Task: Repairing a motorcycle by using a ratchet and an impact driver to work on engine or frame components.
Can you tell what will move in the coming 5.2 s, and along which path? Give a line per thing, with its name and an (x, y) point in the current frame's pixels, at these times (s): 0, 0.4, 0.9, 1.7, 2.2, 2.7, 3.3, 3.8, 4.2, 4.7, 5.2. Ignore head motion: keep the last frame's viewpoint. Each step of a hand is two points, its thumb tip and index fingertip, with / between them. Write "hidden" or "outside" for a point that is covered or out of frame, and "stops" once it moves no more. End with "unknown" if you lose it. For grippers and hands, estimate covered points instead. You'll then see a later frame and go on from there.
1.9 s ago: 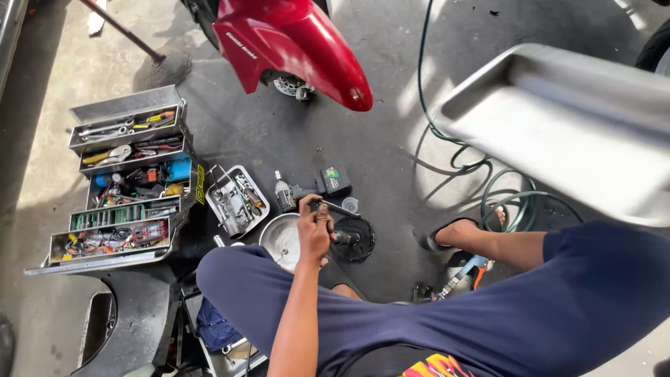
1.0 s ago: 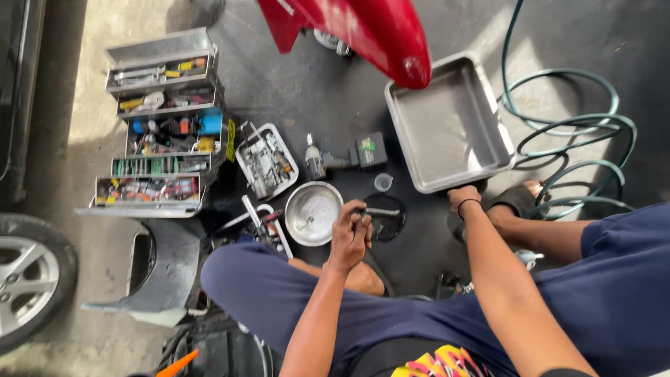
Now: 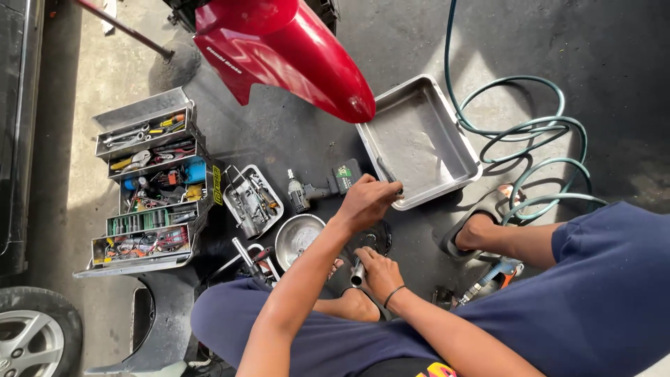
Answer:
long coil spring: (387, 174) (393, 149) stops
black and chrome fork tube: (361, 267) (369, 270) (362, 268) (353, 253) (357, 257) (355, 255) (354, 240) (349, 250) (334, 233) (338, 254) (353, 261)
left hand: (398, 195)/(400, 188) (403, 196)/(412, 193) (303, 246)/(292, 238) (262, 293)/(253, 290) (264, 289)/(257, 288) (265, 287)/(258, 287) (354, 261)/(343, 242) (363, 256)/(358, 249) (361, 277)/(354, 271) (366, 307)/(354, 305) (366, 315)/(362, 313)
right hand: (360, 272)/(355, 253) (360, 273)/(360, 258) (354, 276)/(354, 259) (346, 264)/(346, 246) (349, 269)/(350, 250) (348, 265)/(348, 247) (341, 235)/(342, 229) (331, 254)/(338, 245) (305, 215)/(312, 218) (321, 220)/(331, 220) (336, 222)/(354, 223)

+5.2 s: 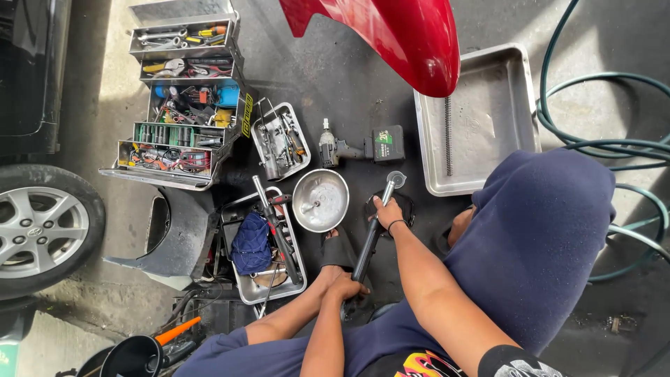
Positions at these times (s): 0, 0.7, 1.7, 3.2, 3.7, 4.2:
black and chrome fork tube: (370, 241) (370, 238) (365, 233) (356, 218) stops
left hand: (368, 296)/(364, 292) (363, 287)/(357, 287) (360, 278)/(343, 277) (335, 264)/(337, 228) (337, 259)/(337, 226) (345, 252)/(340, 233)
right hand: (363, 198)/(380, 202) (364, 192)/(381, 201) (376, 185)/(376, 199) (390, 178)/(380, 185) stops

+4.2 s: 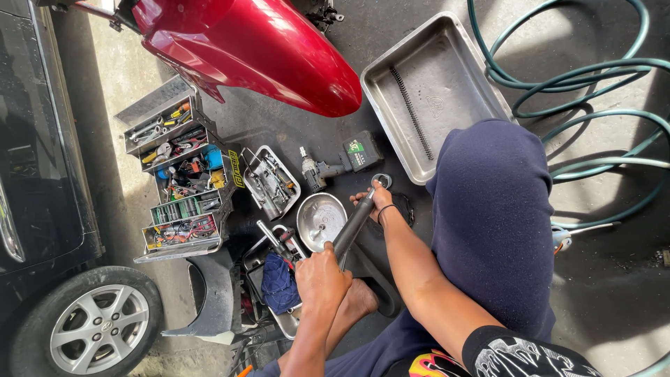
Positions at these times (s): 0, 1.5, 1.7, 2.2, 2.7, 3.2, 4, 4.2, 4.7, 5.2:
left hand: (338, 273)/(329, 256) (340, 255)/(334, 245) (340, 252)/(337, 245) (344, 259)/(338, 248) (342, 268)/(334, 249) (343, 268)/(331, 242) (345, 267)/(329, 236) (344, 269)/(329, 237) (346, 270)/(330, 237) (344, 272)/(331, 243)

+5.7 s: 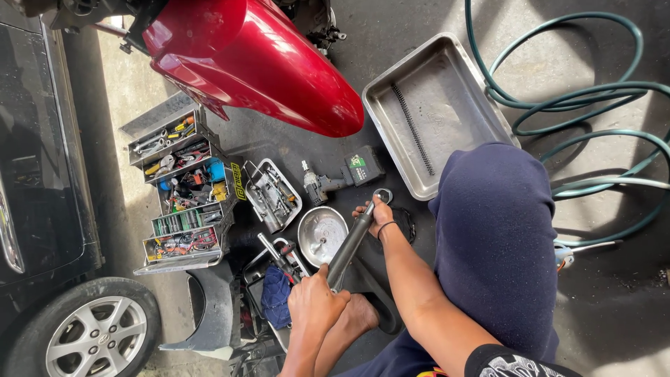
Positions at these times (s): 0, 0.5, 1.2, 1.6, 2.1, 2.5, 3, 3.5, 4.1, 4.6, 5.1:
black and chrome fork tube: (349, 246) (349, 246) (352, 243) (352, 242) (355, 236) (356, 234) (353, 240) (353, 242) stops
left hand: (338, 298)/(325, 268) (345, 301)/(325, 269) (342, 295)/(327, 272) (344, 281)/(333, 278) (348, 275)/(336, 259) (352, 280)/(337, 249) (345, 287)/(335, 254) (342, 294)/(330, 265) (348, 299)/(328, 267) stops

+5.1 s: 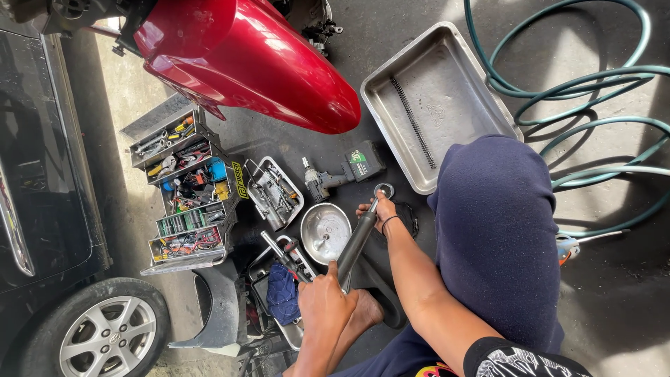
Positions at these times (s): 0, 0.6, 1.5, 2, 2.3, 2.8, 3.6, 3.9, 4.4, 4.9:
left hand: (350, 292)/(330, 263) (352, 276)/(336, 248) (349, 287)/(335, 262) (354, 294)/(332, 262) (344, 280)/(340, 254) (353, 282)/(337, 254) (353, 300)/(332, 267) (351, 291)/(334, 264) (353, 276)/(340, 254) (354, 285)/(338, 254)

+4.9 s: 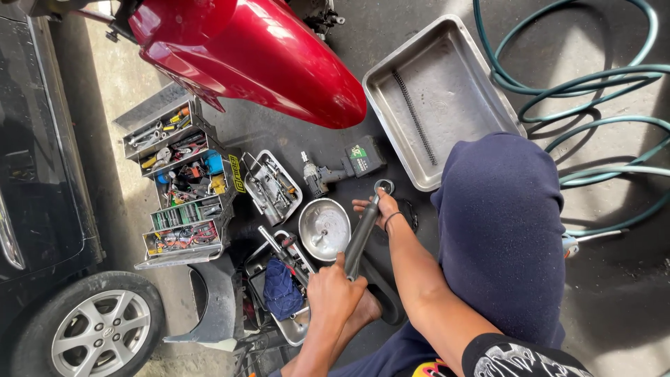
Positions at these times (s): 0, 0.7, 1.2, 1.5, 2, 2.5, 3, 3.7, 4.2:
black and chrome fork tube: (358, 235) (356, 234) (357, 237) (355, 243) (356, 233) (355, 238) (348, 249) stops
left hand: (355, 283)/(338, 252) (345, 281)/(340, 254) (354, 282)/(338, 252) (346, 292)/(331, 262) (347, 279)/(341, 253) (349, 286)/(335, 257) (336, 303)/(325, 272) (339, 307)/(324, 279) (343, 306)/(323, 281)
right hand: (378, 187)/(371, 200) (378, 188)/(369, 200) (376, 189)/(369, 202) (378, 189)/(371, 200) (377, 189)/(368, 201) (376, 190)/(369, 204) (380, 190)/(370, 203) (390, 184)/(361, 203) (364, 192)/(359, 205)

